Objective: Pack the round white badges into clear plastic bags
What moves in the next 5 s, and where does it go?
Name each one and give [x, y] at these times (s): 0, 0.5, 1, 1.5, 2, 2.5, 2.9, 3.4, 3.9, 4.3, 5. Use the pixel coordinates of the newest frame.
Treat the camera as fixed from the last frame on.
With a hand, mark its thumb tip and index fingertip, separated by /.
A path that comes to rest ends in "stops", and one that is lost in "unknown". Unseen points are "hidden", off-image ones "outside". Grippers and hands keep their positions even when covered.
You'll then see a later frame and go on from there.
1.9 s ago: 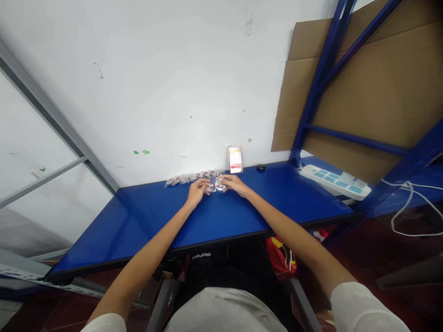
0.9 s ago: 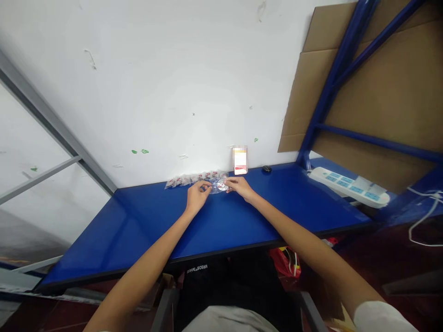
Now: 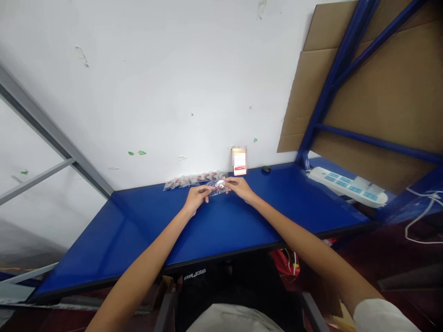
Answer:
clear plastic bag: [217, 188] [217, 188] [218, 186] [205, 190] [205, 197] [187, 202] [183, 202] [183, 202] [193, 203] [194, 207] [192, 209]
round white badge: [220, 185] [219, 187] [215, 187] [196, 177] [206, 177] [214, 186] [218, 191] [222, 195] stops
round white badge: hidden hidden hidden hidden hidden [220, 186] [231, 182] [233, 188] [230, 191] stops
left hand: [214, 189]/[215, 187] [214, 188]/[216, 187] [212, 186]/[213, 188] [194, 177]/[194, 178] [205, 179]/[205, 180] [215, 186]/[213, 188] [217, 191]/[218, 192] [215, 189]/[213, 191] [200, 189]/[196, 191] [206, 187]/[204, 191] [203, 199]/[201, 198]
right hand: [222, 183]/[220, 183] [220, 184]/[220, 184] [223, 178]/[223, 174] [210, 187]/[210, 181] [208, 192]/[205, 179] [215, 191]/[213, 181] [227, 188]/[224, 182] [234, 188]/[231, 182] [233, 190]/[229, 190] [232, 182]/[225, 183] [228, 183]/[225, 180]

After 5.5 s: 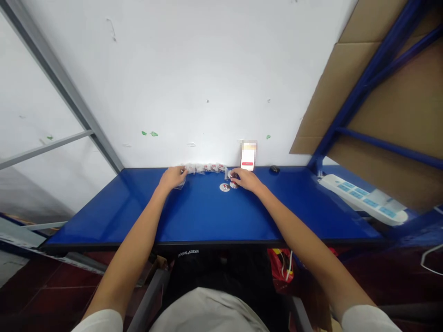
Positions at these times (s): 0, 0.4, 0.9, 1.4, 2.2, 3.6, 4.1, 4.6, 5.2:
clear plastic bag: [228, 173] [230, 171] [230, 168] [220, 173] [225, 171] [245, 183] [256, 187] stops
round white badge: hidden hidden [232, 171] [222, 173] [220, 182] [213, 178] [214, 185] stops
round white badge: hidden hidden hidden hidden hidden [232, 170] [234, 179] [233, 179] [227, 179]
left hand: [190, 171]/[188, 174] [207, 173]/[206, 176] [221, 178]/[218, 165] [217, 177]/[216, 173] [221, 178]/[223, 178] [217, 177]/[215, 178] [217, 183]/[214, 183] stops
right hand: [233, 179]/[231, 176] [236, 175]/[233, 172] [233, 165]/[232, 164] [224, 173]/[222, 169] [232, 161]/[229, 163] [233, 170]/[232, 170] [236, 178]/[234, 177] [235, 178]/[232, 178] [234, 182]/[225, 180]

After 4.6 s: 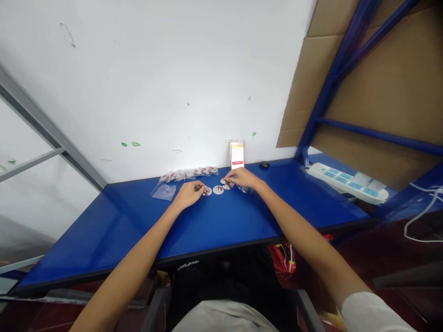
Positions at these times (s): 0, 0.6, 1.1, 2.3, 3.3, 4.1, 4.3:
round white badge: [218, 190] [218, 190] [218, 190] [218, 190] [218, 190] [229, 195] [229, 195]
round white badge: [207, 191] [209, 190] [210, 190] [210, 195] [219, 188] stops
left hand: [206, 187]/[206, 189] [207, 189]/[208, 189] [207, 188]/[208, 190] [210, 193]/[210, 195] [212, 185]/[214, 187] [225, 195]/[221, 181] [226, 196]/[221, 181]
right hand: [226, 180]/[223, 180] [226, 184]/[217, 183] [231, 182]/[218, 182] [230, 181]/[220, 183] [232, 178]/[228, 177] [232, 192]/[227, 185] [232, 194]/[227, 186]

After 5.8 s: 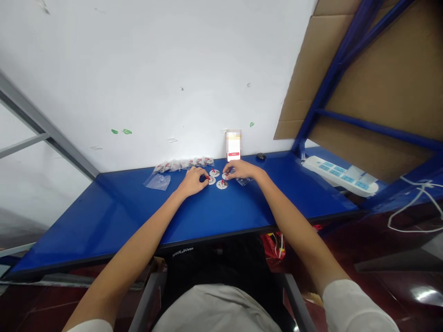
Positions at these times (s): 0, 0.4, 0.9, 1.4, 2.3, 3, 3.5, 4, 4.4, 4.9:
right hand: [227, 179]/[224, 175] [223, 187]/[214, 172] [221, 186]/[215, 176] [221, 186]/[215, 175] [229, 177]/[226, 169] [230, 179]/[224, 174] [231, 179]/[227, 175] [229, 182]/[226, 177] [227, 178]/[226, 174] [226, 174]/[224, 173]

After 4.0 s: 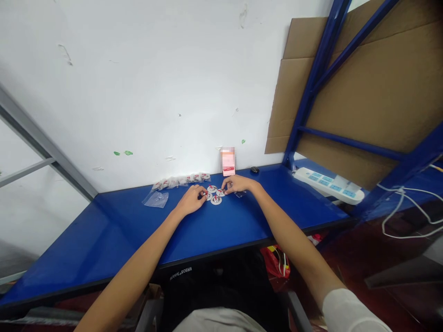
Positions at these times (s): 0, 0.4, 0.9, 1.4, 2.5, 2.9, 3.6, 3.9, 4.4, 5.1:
clear plastic bag: [240, 194] [240, 194] [240, 194] [240, 194] [240, 194] [240, 194] [201, 184] [189, 188] [146, 207] [142, 210]
left hand: [207, 197]/[209, 195] [206, 196]/[208, 195] [204, 192]/[206, 191] [203, 190]/[204, 191] [203, 195]/[207, 192] [201, 193]/[205, 190] [206, 187]/[204, 186] [188, 183]/[189, 184] [147, 194]/[149, 189] [156, 195]/[155, 195]
right hand: [226, 196]/[223, 192] [224, 193]/[222, 189] [222, 189]/[221, 188] [233, 171]/[232, 170] [221, 194]/[218, 190] [223, 192]/[219, 189] [211, 184]/[209, 170] [212, 178]/[212, 169] [217, 177]/[214, 172] [219, 178]/[214, 174]

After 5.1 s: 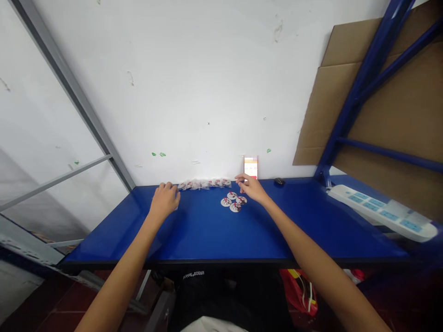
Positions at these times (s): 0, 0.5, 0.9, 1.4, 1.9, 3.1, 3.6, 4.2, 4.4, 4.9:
clear plastic bag: [183, 186] [186, 186] [199, 185] [227, 188] [226, 186] [227, 183] [225, 184] [229, 177] [228, 173] [191, 170]
round white badge: [183, 186] [186, 186] [197, 184] [223, 188] [222, 187] [222, 186] [223, 185] [232, 178] [235, 176] [237, 179]
left hand: [181, 193]/[180, 193] [182, 189]/[185, 186] [199, 178]/[202, 179] [231, 193]/[228, 185] [228, 192]/[224, 181] [220, 182]/[219, 179] [222, 183]/[220, 179] [231, 172]/[235, 171] [229, 167]/[232, 166] [185, 167]/[186, 165]
right hand: [240, 184]/[236, 179] [241, 189]/[234, 184] [234, 189]/[228, 183] [233, 184]/[232, 181] [237, 183]/[235, 180] [236, 184]/[245, 178] [232, 185]/[231, 184] [236, 179]/[236, 181] [238, 177]/[237, 178] [239, 179]/[240, 181]

